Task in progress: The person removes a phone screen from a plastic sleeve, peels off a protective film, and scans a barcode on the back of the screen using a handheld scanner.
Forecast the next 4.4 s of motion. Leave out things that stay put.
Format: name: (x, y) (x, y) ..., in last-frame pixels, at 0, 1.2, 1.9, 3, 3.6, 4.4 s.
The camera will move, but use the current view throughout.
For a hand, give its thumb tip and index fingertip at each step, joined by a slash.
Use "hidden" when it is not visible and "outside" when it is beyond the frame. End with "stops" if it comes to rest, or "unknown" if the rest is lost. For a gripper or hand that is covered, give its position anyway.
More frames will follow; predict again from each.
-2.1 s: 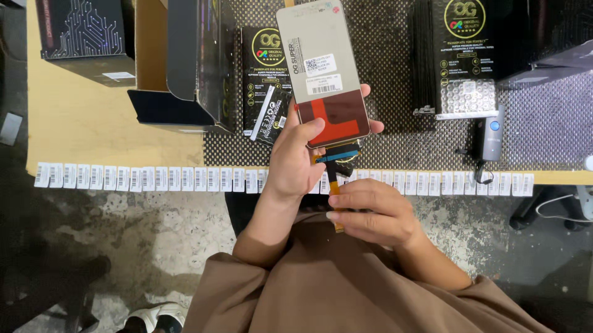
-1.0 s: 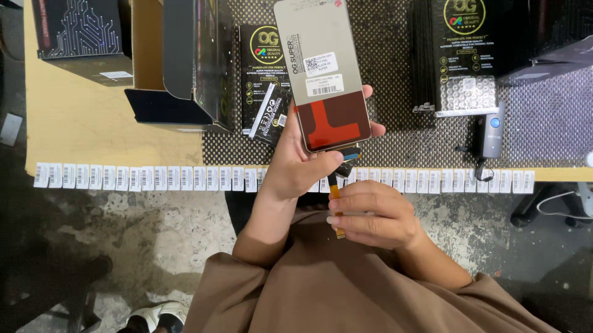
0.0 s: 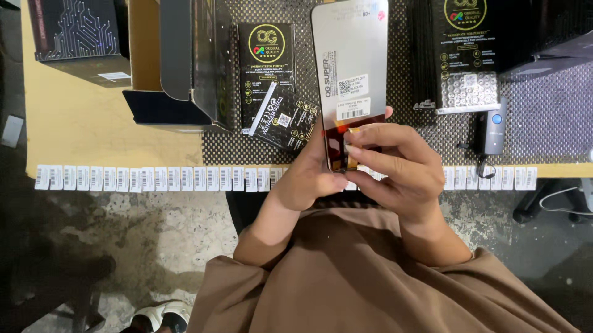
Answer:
handheld barcode scanner: (493, 130) (493, 130) (493, 130) (533, 152) (440, 194) (536, 124)
left hand: (351, 174)/(365, 108) (361, 177)/(355, 103) (356, 161)/(356, 100) (358, 171)/(366, 112) (364, 173)/(377, 124) (354, 155)/(353, 102)
right hand: (348, 170)/(355, 152) (364, 151)/(368, 138) (443, 153)/(443, 148) (513, 158)/(537, 140) (411, 192)/(436, 178) (514, 127)/(544, 118)

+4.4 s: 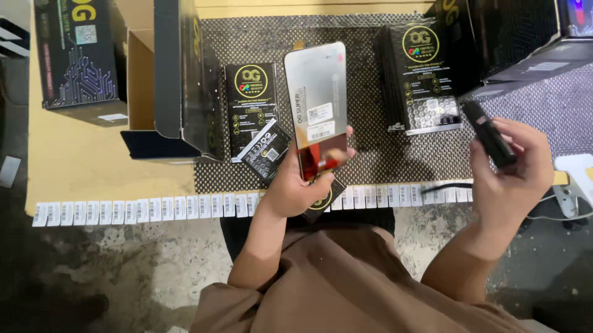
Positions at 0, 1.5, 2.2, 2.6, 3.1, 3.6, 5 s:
phone screen with orange flex cable: (318, 111) (410, 138) (429, 140) (433, 140) (490, 122) (457, 118) hidden
black OG plastic sleeve: (278, 160) (278, 160) (287, 169) (289, 158) (316, 172) (319, 187) (346, 167)
handheld barcode scanner: (488, 134) hidden hidden hidden hidden hidden (457, 134)
left hand: (333, 171)/(328, 124) (339, 170)/(364, 131) (269, 196)/(309, 155) (287, 189)/(301, 134) (326, 199)/(311, 140) (339, 205)/(331, 152) (366, 192)/(313, 132)
right hand: (476, 138)/(499, 128) (356, 195)/(363, 172) (423, 160)/(417, 155) (424, 164)/(422, 152) (472, 151)/(471, 133) (437, 153)/(433, 144) (388, 163)/(361, 137)

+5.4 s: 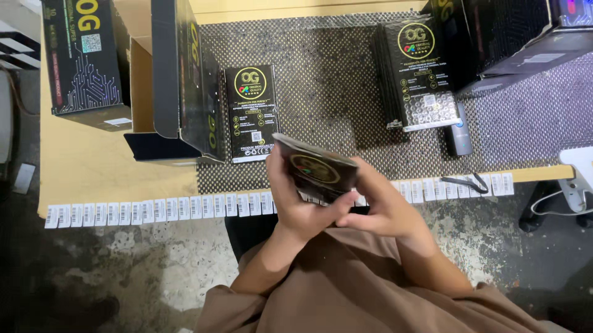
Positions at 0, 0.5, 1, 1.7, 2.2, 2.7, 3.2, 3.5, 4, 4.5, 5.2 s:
phone screen with orange flex cable: hidden hidden hidden hidden hidden hidden hidden hidden (391, 154) (399, 157) (452, 129)
black OG plastic sleeve: (316, 170) (392, 88) (445, 66) (429, 68) (434, 66) (422, 64) stops
black OG plastic sleeve: (253, 112) (253, 112) (253, 112) (258, 112) (300, 133) (309, 147) (312, 161) (320, 165) (329, 165) (328, 159) (293, 141)
clear printed protective film: hidden hidden hidden hidden hidden hidden hidden hidden hidden (399, 157) (452, 129)
left hand: (353, 196)/(275, 140) (372, 149)/(345, 101) (423, 172)/(417, 126) (282, 158)/(285, 128) (315, 166)/(290, 122) (309, 179)/(295, 117) (306, 188)/(321, 134) (311, 184)/(330, 133) (309, 186)/(330, 135) (299, 175)/(316, 126) (307, 175)/(277, 122)
right hand: (339, 223)/(330, 160) (414, 141)/(431, 107) (420, 135)/(452, 92) (411, 136)/(444, 88) (415, 134)/(445, 88) (414, 169)/(413, 153) (371, 156)/(368, 154) (361, 166)/(353, 160) (383, 164)/(372, 161) (419, 153)/(412, 157) (509, 135)/(481, 126)

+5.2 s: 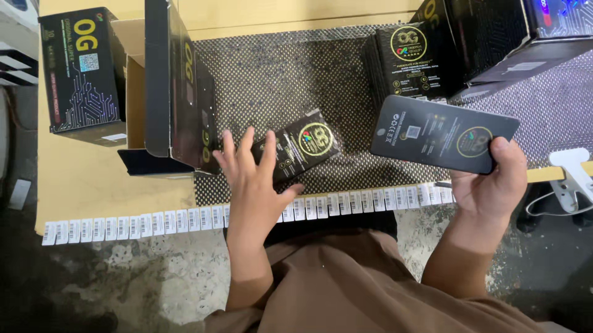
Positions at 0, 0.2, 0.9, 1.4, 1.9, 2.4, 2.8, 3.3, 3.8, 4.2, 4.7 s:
phone screen with orange flex cable: (445, 134) (415, 147) (356, 133) (350, 140) (339, 131) (327, 120) (316, 120) (309, 122) (306, 104) (309, 111) (327, 111)
black OG plastic sleeve: (289, 150) (281, 169) stops
clear printed protective film: (445, 134) (415, 147) (356, 133) (352, 139) (349, 191) (384, 195) (385, 187) (380, 187) (299, 200) (279, 207) (293, 208)
left hand: (304, 183)/(273, 131) (319, 192)/(317, 155) (336, 196)/(336, 187) (344, 201)/(348, 195) (328, 198)/(332, 193) (323, 192)/(320, 195) (321, 186)/(315, 186) (321, 183)/(316, 170) (312, 173)/(309, 186) (322, 174)/(321, 178) (321, 182)/(327, 174)
right hand: (499, 140)/(472, 131) (467, 145)/(456, 147) (414, 91)/(406, 84) (388, 83)/(395, 88) (383, 215)/(386, 211) (445, 192)/(445, 189) (448, 180)/(446, 180) (446, 182)/(444, 181) (307, 254)/(306, 259) (255, 265)/(260, 268) (318, 256)/(297, 272)

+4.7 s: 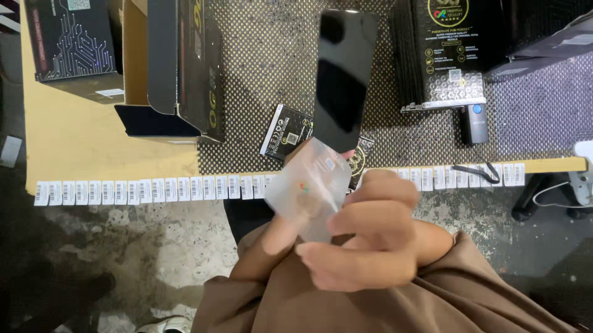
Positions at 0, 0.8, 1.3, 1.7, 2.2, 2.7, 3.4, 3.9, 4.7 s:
phone screen with orange flex cable: (342, 81) (369, 102) (350, 110) (341, 103) (354, 108) (372, 120) (344, 102) (338, 100) (370, 117)
clear printed protective film: (308, 187) (382, 122) (374, 168) (353, 130) (365, 139) (375, 120) (344, 102) (338, 100) (370, 117)
left hand: (329, 159)/(336, 151) (342, 167)/(346, 158) (341, 165)/(337, 158) (336, 160)/(329, 156) (342, 169)/(336, 161) (347, 182)/(342, 173) (341, 164)/(344, 159) (342, 171)/(338, 172) (359, 184)/(355, 178)
right hand: (335, 243)/(308, 258) (459, 61)/(457, 70) (444, 70)/(458, 66) (369, 207)/(340, 189) (365, 182)/(346, 150) (425, 125)/(426, 68) (324, 177)/(330, 154) (343, 144)/(333, 143) (363, 124)/(368, 118)

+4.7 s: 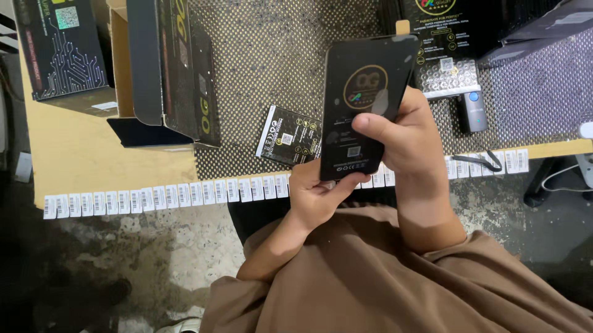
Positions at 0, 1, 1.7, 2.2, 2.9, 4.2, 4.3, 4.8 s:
phone screen with orange flex cable: (363, 109) (367, 111) (357, 103) (357, 110) (347, 119) (283, 90) (282, 91) (287, 92)
clear printed protective film: (363, 109) (367, 111) (357, 103) (357, 110) (347, 119) hidden hidden hidden
left hand: (358, 178)/(353, 172) (357, 175)/(353, 170) (359, 175)/(357, 172) (335, 154)/(325, 124) (315, 137)/(327, 129) (297, 151)/(278, 92) (295, 152)/(281, 92) (305, 159)/(286, 92)
right hand: (356, 117)/(361, 110) (386, 86)/(371, 92) (415, 96)/(352, 81) (361, 145)/(354, 123) (356, 153)/(349, 131) (315, 189)/(306, 192) (314, 191)/(306, 192) (325, 211)/(316, 207)

